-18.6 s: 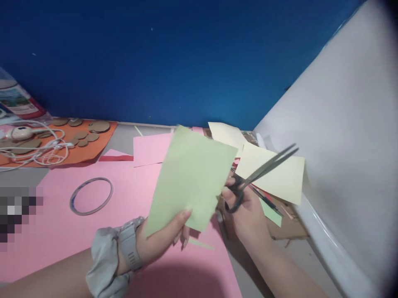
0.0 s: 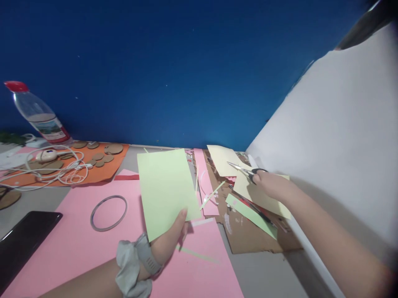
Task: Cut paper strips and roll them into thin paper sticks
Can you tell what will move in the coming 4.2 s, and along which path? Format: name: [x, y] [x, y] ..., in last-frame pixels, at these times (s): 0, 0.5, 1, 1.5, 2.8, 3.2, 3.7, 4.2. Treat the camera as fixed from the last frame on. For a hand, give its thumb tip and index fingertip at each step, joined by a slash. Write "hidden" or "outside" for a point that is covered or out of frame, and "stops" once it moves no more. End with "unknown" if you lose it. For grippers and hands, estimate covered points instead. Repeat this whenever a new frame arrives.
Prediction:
light green paper sheet: [167, 190] [159, 162] stops
black-handled scissors: [248, 171] [240, 166] [238, 165] stops
thin green paper strip: [198, 255] [198, 255] [198, 255] [198, 255] [198, 255] [198, 255] [186, 237] [194, 234]
left hand: [186, 208]/[181, 238] [171, 182]/[165, 205] [175, 187]/[176, 193] [176, 191]/[177, 197] [175, 188]/[177, 195] [184, 240]/[174, 226] [175, 234]/[169, 230] [173, 233]/[167, 231]
right hand: [255, 177]/[258, 181] [244, 170]/[247, 173] unknown

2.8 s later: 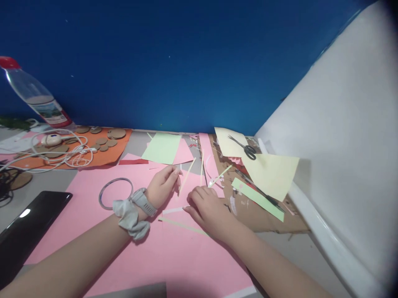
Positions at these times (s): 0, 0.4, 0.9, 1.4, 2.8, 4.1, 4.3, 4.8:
pink pleated paper fan: [235, 161] [235, 161] [235, 161] [235, 162] [177, 143] [181, 154] stops
thin green paper strip: [185, 226] [185, 226] [189, 215] [198, 213] [189, 215] [193, 218] [195, 216] [177, 178]
thin pale yellow paper stick: [202, 168] [202, 168] [202, 168] [202, 168] [202, 168] [202, 168] [202, 168] [201, 180]
left hand: [179, 170]/[182, 177] [189, 219]/[179, 206] [181, 214]/[174, 210] [179, 213]/[172, 211] [181, 225]/[171, 212] [178, 213]/[173, 209] [177, 208]/[172, 208] [163, 186]/[160, 194]
right hand: [187, 207]/[190, 205] [189, 206]/[192, 206] [190, 204]/[197, 209] [238, 166]/[238, 164] [198, 137]/[196, 139] [202, 179]/[196, 177] [204, 180]/[200, 180] [205, 182]/[202, 182]

